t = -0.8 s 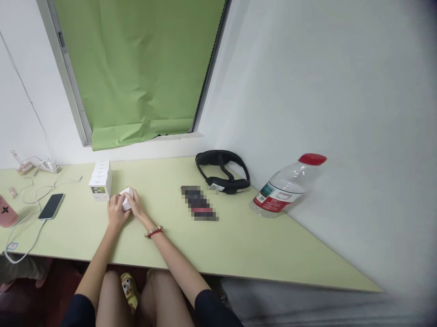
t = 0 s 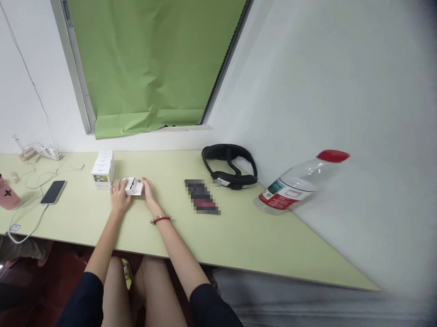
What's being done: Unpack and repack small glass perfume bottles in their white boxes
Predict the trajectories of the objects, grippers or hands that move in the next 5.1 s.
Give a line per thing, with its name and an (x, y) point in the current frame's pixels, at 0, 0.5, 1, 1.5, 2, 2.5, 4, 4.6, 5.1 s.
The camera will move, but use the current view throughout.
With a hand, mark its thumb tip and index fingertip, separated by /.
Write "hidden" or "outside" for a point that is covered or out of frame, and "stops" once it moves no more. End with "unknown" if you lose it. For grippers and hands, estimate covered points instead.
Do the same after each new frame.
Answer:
white perfume box: (133, 187) (129, 190) (129, 191) (128, 191) (126, 188) (129, 187) (131, 186) (128, 181) (126, 174)
small glass perfume bottle: hidden hidden hidden hidden hidden (139, 184) (154, 188) (151, 185) (143, 186)
small clear perfume cap: hidden hidden hidden hidden hidden hidden (164, 181) (155, 176) (144, 178)
left hand: (127, 194)/(127, 181) (129, 196)/(132, 186) (129, 196)/(131, 186) (129, 196)/(131, 186) (127, 194)/(131, 184) (128, 195)/(132, 182) (128, 193)/(124, 191) (133, 193)/(121, 185) (124, 189)/(115, 179)
right hand: (141, 181)/(141, 179) (139, 186)/(136, 187) (138, 187)/(137, 190) (136, 192)/(138, 190) (133, 190)/(132, 188) (142, 180)/(141, 181) (166, 178)/(159, 180) (157, 176)/(153, 176) (142, 180)/(146, 178)

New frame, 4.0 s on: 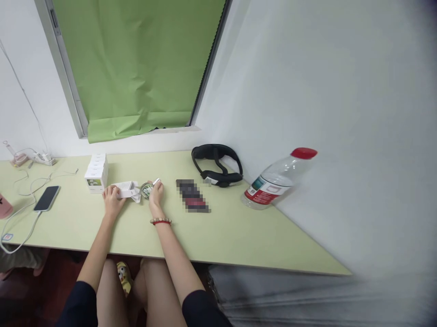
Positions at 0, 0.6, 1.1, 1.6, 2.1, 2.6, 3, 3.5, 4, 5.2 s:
white perfume box: (124, 190) (121, 185) (119, 177) (113, 176) stops
small glass perfume bottle: (147, 190) (144, 188) (137, 189) (131, 190) stops
small clear perfume cap: (157, 183) (148, 179) (137, 181) (137, 185) (135, 186) (135, 186) (136, 185) (135, 186) (135, 186) (139, 180)
left hand: (122, 197)/(118, 194) (127, 196)/(115, 189) (118, 193)/(109, 183) (131, 198)/(124, 192) (126, 195)/(124, 195) (127, 196)/(125, 190) stops
right hand: (159, 180)/(152, 182) (149, 179)/(146, 179) (135, 183)/(139, 181) (130, 186)/(135, 186) (127, 186)/(130, 180) (130, 184)/(129, 181) (131, 183)/(129, 181) (130, 184)/(129, 181) (129, 184)/(127, 180) (136, 180)/(138, 178)

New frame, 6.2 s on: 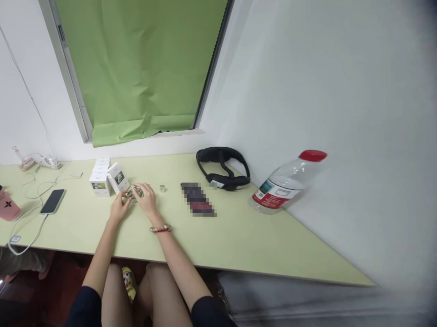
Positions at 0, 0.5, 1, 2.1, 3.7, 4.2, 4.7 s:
small glass perfume bottle: (131, 193) (136, 194) (135, 194) (135, 194) (144, 188) stops
left hand: (131, 198)/(128, 193) (131, 198)/(129, 193) (130, 198)/(128, 193) (129, 197)/(129, 192) (126, 199)/(130, 200) (124, 198)/(127, 199) (120, 197)/(122, 191)
right hand: (134, 188)/(132, 186) (147, 191)/(146, 190) (153, 192)/(152, 192) (160, 188)/(160, 182) (148, 183)/(148, 180) (163, 188)/(160, 183) (163, 187)/(162, 182)

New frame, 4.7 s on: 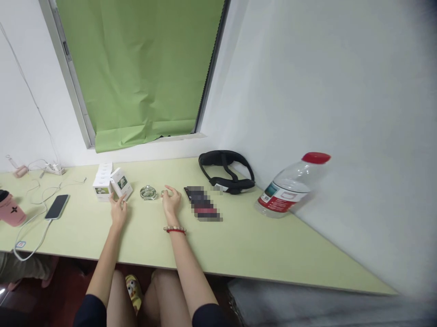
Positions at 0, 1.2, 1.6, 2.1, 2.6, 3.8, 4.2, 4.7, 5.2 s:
white perfume box: (121, 183) (122, 185) (129, 196) (128, 194) (134, 198) stops
left hand: (123, 202)/(125, 196) (135, 206)/(132, 196) (126, 199)/(125, 198) (111, 196)/(111, 197) (112, 196)/(117, 199) (113, 197)/(117, 200) (111, 197)/(117, 199) (114, 196)/(114, 196) (140, 210)/(131, 192)
right hand: (166, 192)/(165, 186) (166, 192)/(164, 188) (162, 188)/(161, 186) (150, 188)/(148, 187) (147, 187)/(148, 191) (144, 192)/(144, 189) (140, 198)/(142, 196) (141, 201)/(142, 201) (135, 196)/(136, 191)

